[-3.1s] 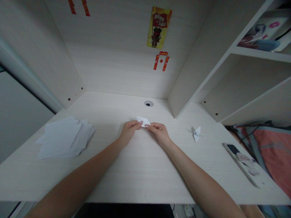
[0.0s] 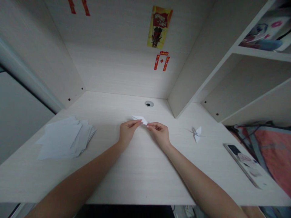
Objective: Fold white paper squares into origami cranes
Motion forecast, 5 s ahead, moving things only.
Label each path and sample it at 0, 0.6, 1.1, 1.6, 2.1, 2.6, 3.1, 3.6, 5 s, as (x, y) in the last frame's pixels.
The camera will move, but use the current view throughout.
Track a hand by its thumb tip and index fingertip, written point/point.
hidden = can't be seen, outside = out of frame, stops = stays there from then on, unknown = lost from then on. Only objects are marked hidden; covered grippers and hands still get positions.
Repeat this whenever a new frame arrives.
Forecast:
left hand: (142, 123)/(142, 121) (141, 124)/(141, 121) (142, 125)/(143, 122) (144, 126)/(138, 117) (145, 126)/(146, 125) (145, 125)/(145, 127) (145, 124)/(145, 127) (143, 122)/(143, 124) (142, 122)/(142, 124)

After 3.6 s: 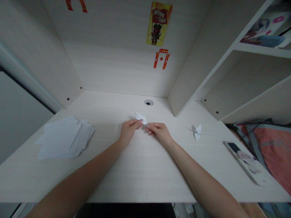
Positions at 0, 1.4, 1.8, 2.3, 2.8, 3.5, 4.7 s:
left hand: (143, 121)/(143, 122) (142, 121)/(142, 123) (142, 121)/(142, 122) (143, 121)/(143, 123) (143, 122)/(143, 123) (143, 123)/(144, 126) (146, 125)/(147, 127)

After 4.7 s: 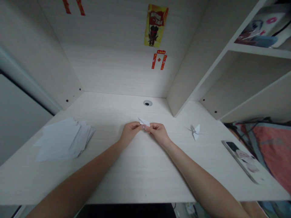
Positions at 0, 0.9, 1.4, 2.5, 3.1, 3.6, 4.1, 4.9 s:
partly folded white origami paper: (144, 122) (141, 121) (141, 122) (148, 128) (148, 124) (145, 122) (148, 121) (148, 122)
left hand: (145, 126)/(145, 128) (139, 121)/(140, 124) (141, 122)/(141, 126) (146, 128)/(147, 131) (143, 123)/(144, 126) (141, 121)/(142, 125) (142, 124)/(143, 121) (143, 126)/(143, 125)
right hand: (145, 128)/(146, 130) (144, 127)/(144, 130) (144, 128)/(143, 128) (147, 125)/(147, 128) (150, 123)/(153, 114) (146, 128)/(149, 119) (146, 127)/(145, 123) (147, 125)/(146, 125)

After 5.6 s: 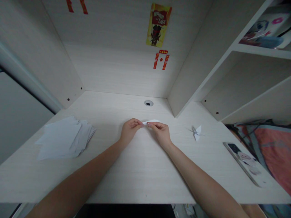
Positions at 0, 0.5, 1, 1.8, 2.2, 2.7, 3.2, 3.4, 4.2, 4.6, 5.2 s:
left hand: (144, 125)/(142, 125) (144, 126)/(142, 127) (142, 124)/(142, 121) (142, 122)/(142, 119) (143, 124)/(144, 121) stops

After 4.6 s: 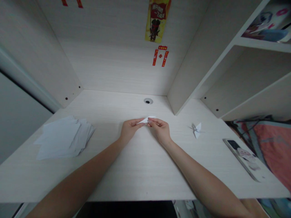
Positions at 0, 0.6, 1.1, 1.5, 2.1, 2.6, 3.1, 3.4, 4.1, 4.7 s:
partly folded white origami paper: (146, 120) (146, 119) (149, 120) (150, 119) (149, 119) (150, 120) (151, 119) stops
left hand: (145, 124)/(145, 119) (145, 123)/(144, 119) (145, 123)/(144, 120) (145, 123)/(145, 120) (144, 123)/(145, 120) (145, 125)/(145, 120) (146, 124)/(145, 126) (147, 125)/(146, 127) (145, 124)/(147, 124) (144, 123)/(145, 124)
right hand: (149, 122)/(149, 119) (149, 122)/(149, 120) (148, 123)/(156, 121) (148, 123)/(157, 122) (150, 122)/(157, 121) (148, 123)/(157, 120) (150, 121)/(158, 120) (149, 122)/(158, 121) (151, 121)/(160, 121) (152, 120)/(159, 118)

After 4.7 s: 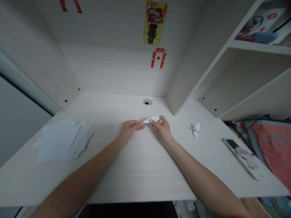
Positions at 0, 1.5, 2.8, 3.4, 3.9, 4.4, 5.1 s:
partly folded white origami paper: (151, 120) (145, 122) (144, 122) (143, 123) (142, 122) stops
right hand: (151, 121)/(158, 119) (147, 125)/(147, 122) (146, 125)/(145, 121) (147, 124)/(145, 122) stops

